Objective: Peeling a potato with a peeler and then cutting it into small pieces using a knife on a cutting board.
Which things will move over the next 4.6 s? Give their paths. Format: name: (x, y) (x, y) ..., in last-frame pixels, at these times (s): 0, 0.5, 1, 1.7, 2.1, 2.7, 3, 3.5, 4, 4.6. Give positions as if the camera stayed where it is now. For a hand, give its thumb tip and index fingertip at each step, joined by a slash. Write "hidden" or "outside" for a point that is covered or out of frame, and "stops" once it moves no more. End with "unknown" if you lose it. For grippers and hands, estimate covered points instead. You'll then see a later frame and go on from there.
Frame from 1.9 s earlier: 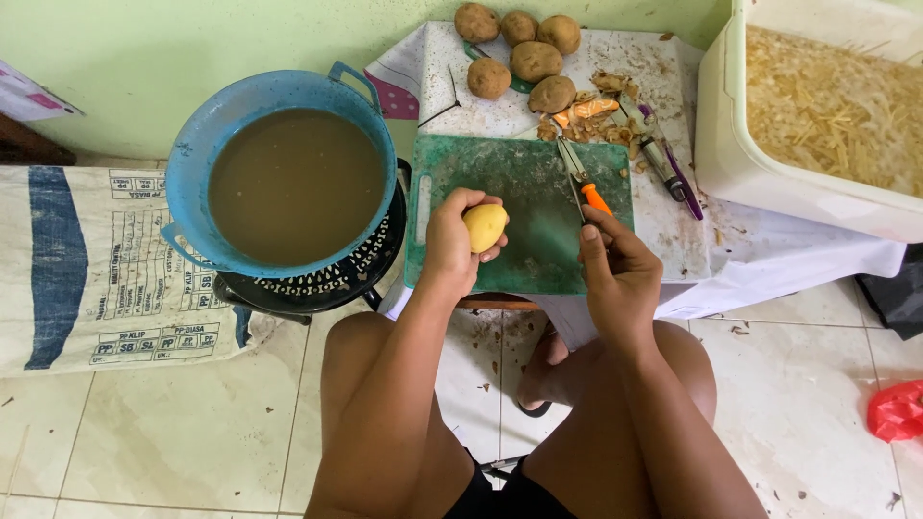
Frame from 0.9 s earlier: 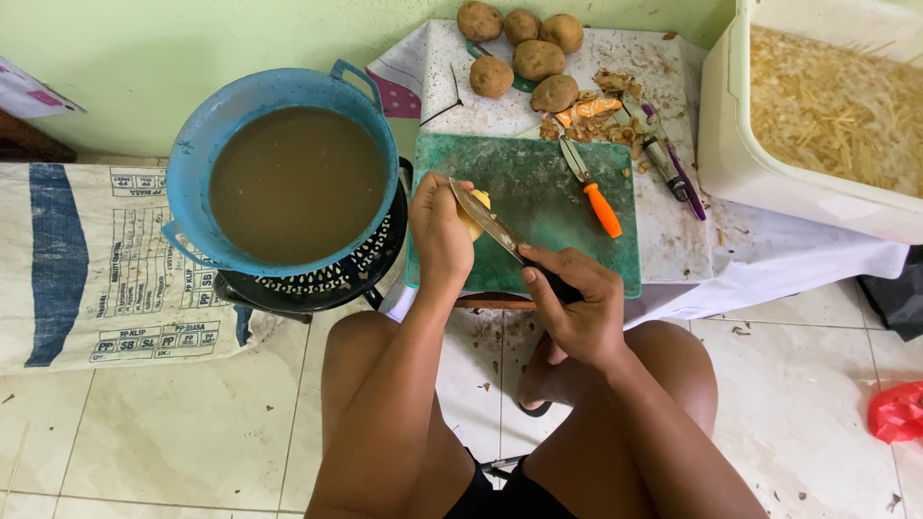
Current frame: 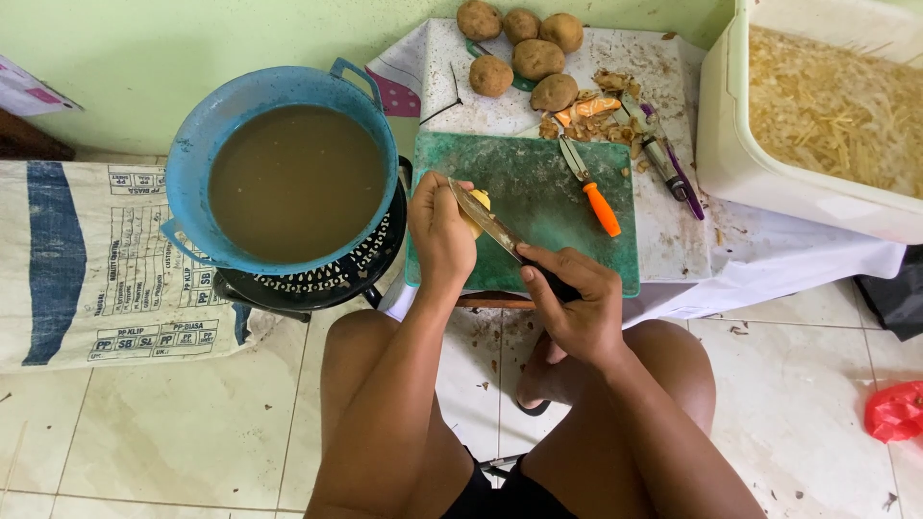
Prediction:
black-handled knife: (516, 251) (546, 224) (550, 230) (512, 247) (508, 247) (509, 247) (513, 244) (512, 245) (517, 240) (536, 230)
left hand: (447, 193)/(466, 202) (471, 196)/(484, 206) (467, 179)/(484, 169) (445, 179)/(475, 161) (444, 174)/(474, 161) (447, 174)/(475, 161) (450, 175)/(477, 162) (448, 177)/(478, 164) (450, 174)/(478, 163) (464, 162)/(463, 178)
right hand: (528, 264)/(519, 247) (553, 247)/(549, 227) (556, 245)/(554, 226) (523, 260)/(515, 243) (521, 261)/(513, 244) (522, 262)/(515, 244) (525, 260)/(518, 241) (524, 260)/(516, 243) (530, 256)/(524, 238) (546, 251)/(541, 230)

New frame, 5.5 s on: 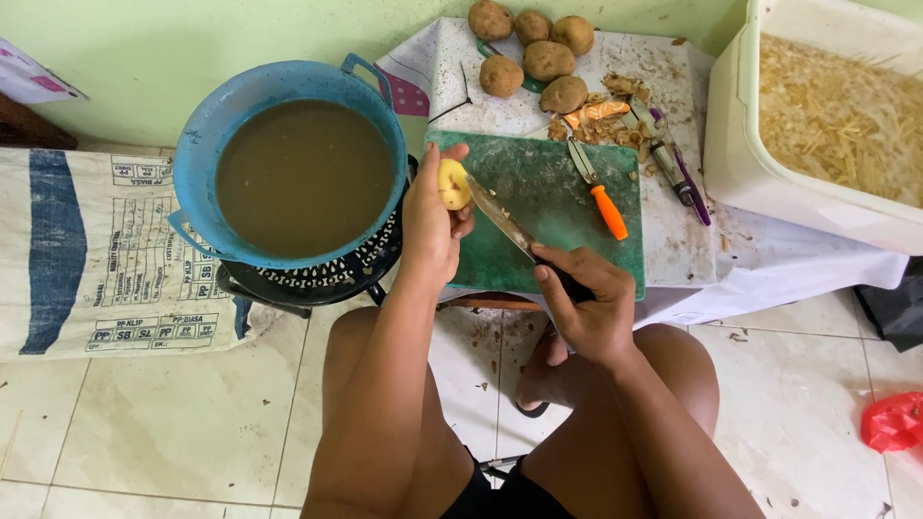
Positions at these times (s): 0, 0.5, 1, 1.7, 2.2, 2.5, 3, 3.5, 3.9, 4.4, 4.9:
left hand: (434, 150)/(465, 152) (424, 150)/(455, 149) (422, 152)/(453, 149) (427, 157)/(455, 152) (418, 163)/(454, 156) (406, 162)/(443, 150) (422, 161)/(458, 158) (440, 162)/(477, 168) (418, 165)/(455, 157) (413, 175)/(446, 161) (420, 173)/(454, 163)
right hand: (542, 265)/(536, 251) (527, 275)/(519, 259) (525, 275)/(517, 259) (529, 273)/(518, 258) (524, 276)/(516, 258) (530, 275)/(520, 256) stops

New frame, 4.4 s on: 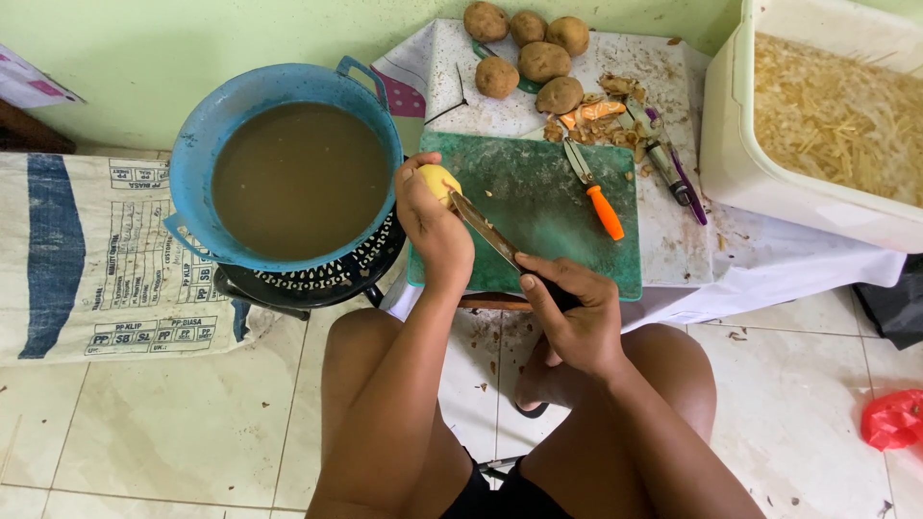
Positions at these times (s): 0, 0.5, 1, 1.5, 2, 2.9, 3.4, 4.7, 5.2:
peeled yellow potato: (437, 185) (445, 186) (449, 186) (446, 183) (482, 174) (471, 166) (482, 171) (463, 181) (458, 184)
black-handled knife: (516, 257) (522, 253) (522, 253) (529, 254) (561, 238) (553, 233) (557, 233) (541, 245) (523, 258)
left hand: (408, 177)/(441, 162) (414, 175)/(449, 164) (420, 171)/(456, 164) (422, 180)/(438, 153) (490, 183)/(485, 143) (491, 179)/(469, 145) (500, 184)/(477, 154) (442, 159)/(455, 144) (440, 154)/(474, 169)
right hand: (527, 272)/(517, 255) (530, 272)/(520, 255) (530, 272)/(522, 256) (541, 271)/(530, 253) (571, 257)/(565, 238) (563, 257)/(559, 239) (564, 255)/(560, 235) (555, 266)/(547, 249) (534, 273)/(522, 257)

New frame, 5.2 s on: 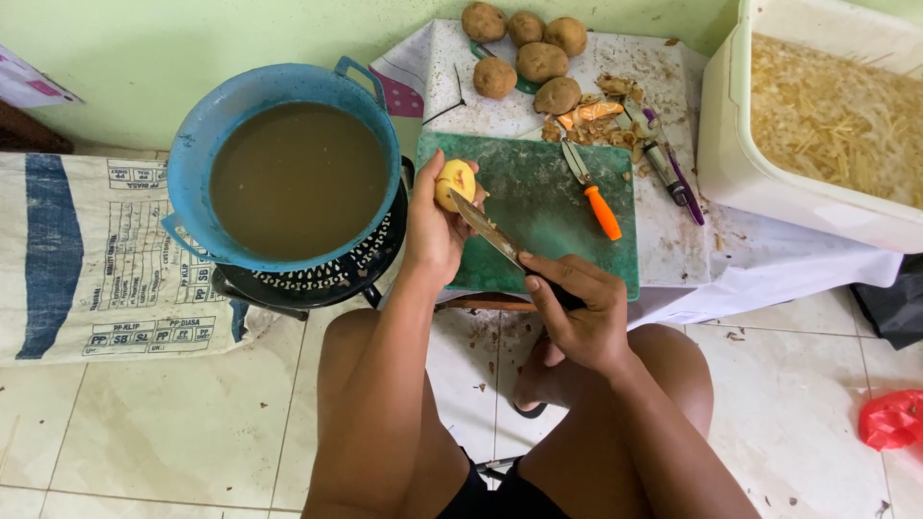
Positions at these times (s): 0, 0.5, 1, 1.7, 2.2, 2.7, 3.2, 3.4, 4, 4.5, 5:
peeled yellow potato: (456, 185) (455, 188) (452, 187) (462, 188) (457, 189) (460, 190) (474, 194) (472, 190) (452, 201) (441, 198) (439, 197)
black-handled knife: (521, 258) (519, 252) (509, 252) (519, 255) (520, 255) (519, 253) (549, 232) (553, 235) (551, 241) (517, 251) (508, 257)
left hand: (438, 154)/(472, 169) (442, 162)/(465, 186) (430, 167)/(457, 184) (442, 171)/(465, 177) (436, 170)/(453, 164) (438, 171)/(461, 179) (457, 167)/(473, 175) (463, 155)/(475, 169) (440, 174)/(464, 183) (431, 178)/(460, 181) (424, 176)/(451, 179)
right hand: (532, 273)/(520, 257) (529, 273)/(519, 256) (519, 275)/(511, 253) (532, 274)/(521, 255) (532, 274)/(522, 257) (530, 274)/(520, 257) (560, 257)/(553, 237) (563, 257)/(557, 236) (567, 254)/(551, 241) (528, 274)/(516, 255) (518, 279)/(506, 262)

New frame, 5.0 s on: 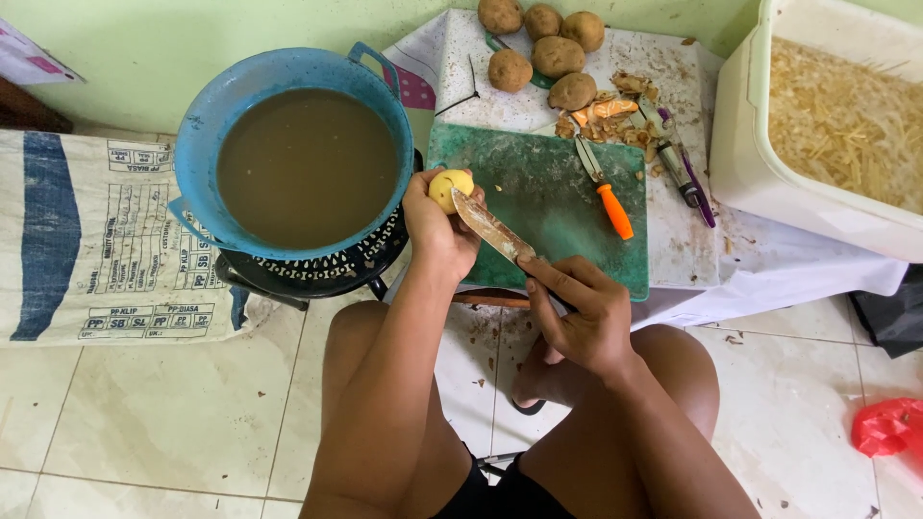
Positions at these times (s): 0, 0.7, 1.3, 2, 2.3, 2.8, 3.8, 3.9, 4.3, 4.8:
peeled yellow potato: (451, 190) (451, 189) (452, 187) (458, 186) (461, 186) (461, 186) (456, 190) (455, 188) (445, 183) (461, 171)
black-handled knife: (522, 254) (523, 254) (524, 252) (528, 252) (534, 252) (540, 251) (538, 256) (538, 254) (532, 255) (541, 251)
left hand: (438, 169)/(464, 173) (436, 168)/(461, 175) (435, 163)/(456, 172) (445, 163)/(466, 165) (449, 164)/(466, 167) (449, 164)/(472, 168) (444, 164)/(465, 183) (442, 162)/(463, 184) (425, 169)/(444, 177) (450, 161)/(447, 147)
right hand: (532, 277)/(520, 259) (533, 275)/(521, 259) (534, 275)/(522, 258) (537, 276)/(526, 260) (544, 275)/(532, 257) (548, 276)/(537, 258) (549, 279)/(536, 262) (550, 278)/(537, 262) (542, 279)/(528, 260) (552, 273)/(544, 253)

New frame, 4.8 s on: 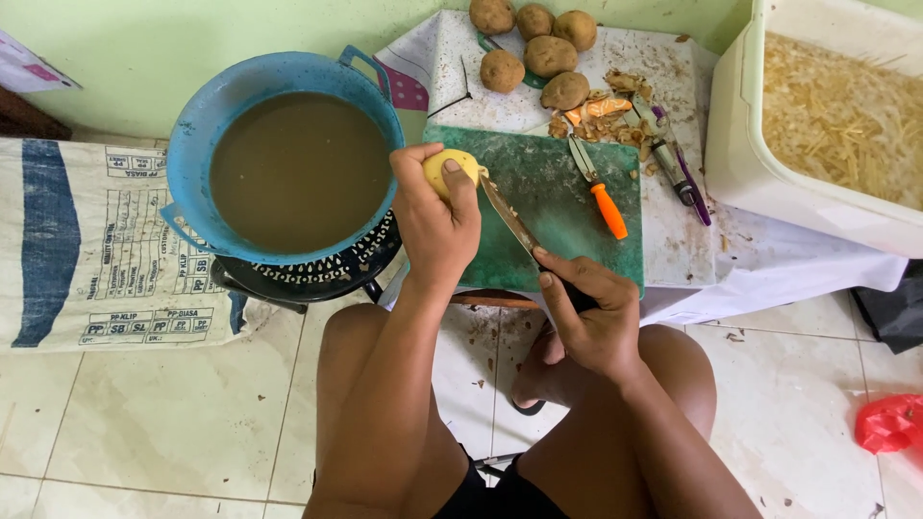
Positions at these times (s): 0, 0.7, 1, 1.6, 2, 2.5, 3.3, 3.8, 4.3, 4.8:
peeled yellow potato: (451, 172) (471, 152) (477, 155) (484, 159) (484, 160) (481, 164) (479, 151) stops
black-handled knife: (534, 251) (557, 237) (555, 240) (552, 236) (567, 232) (569, 230) (544, 234) stops
left hand: (440, 162)/(437, 148) (462, 162)/(458, 122) (466, 167)/(462, 123) (468, 170)/(472, 129) (472, 173)/(472, 132) (466, 171)/(478, 128) (480, 166)/(464, 124) (482, 166)/(464, 122) (479, 165)/(463, 122) (474, 166)/(461, 123)
right hand: (545, 273)/(537, 253) (569, 261)/(564, 236) (573, 260)/(554, 233) (569, 253)/(554, 228) (582, 249)/(568, 225) (589, 246)/(569, 221) (552, 260)/(548, 238) stops

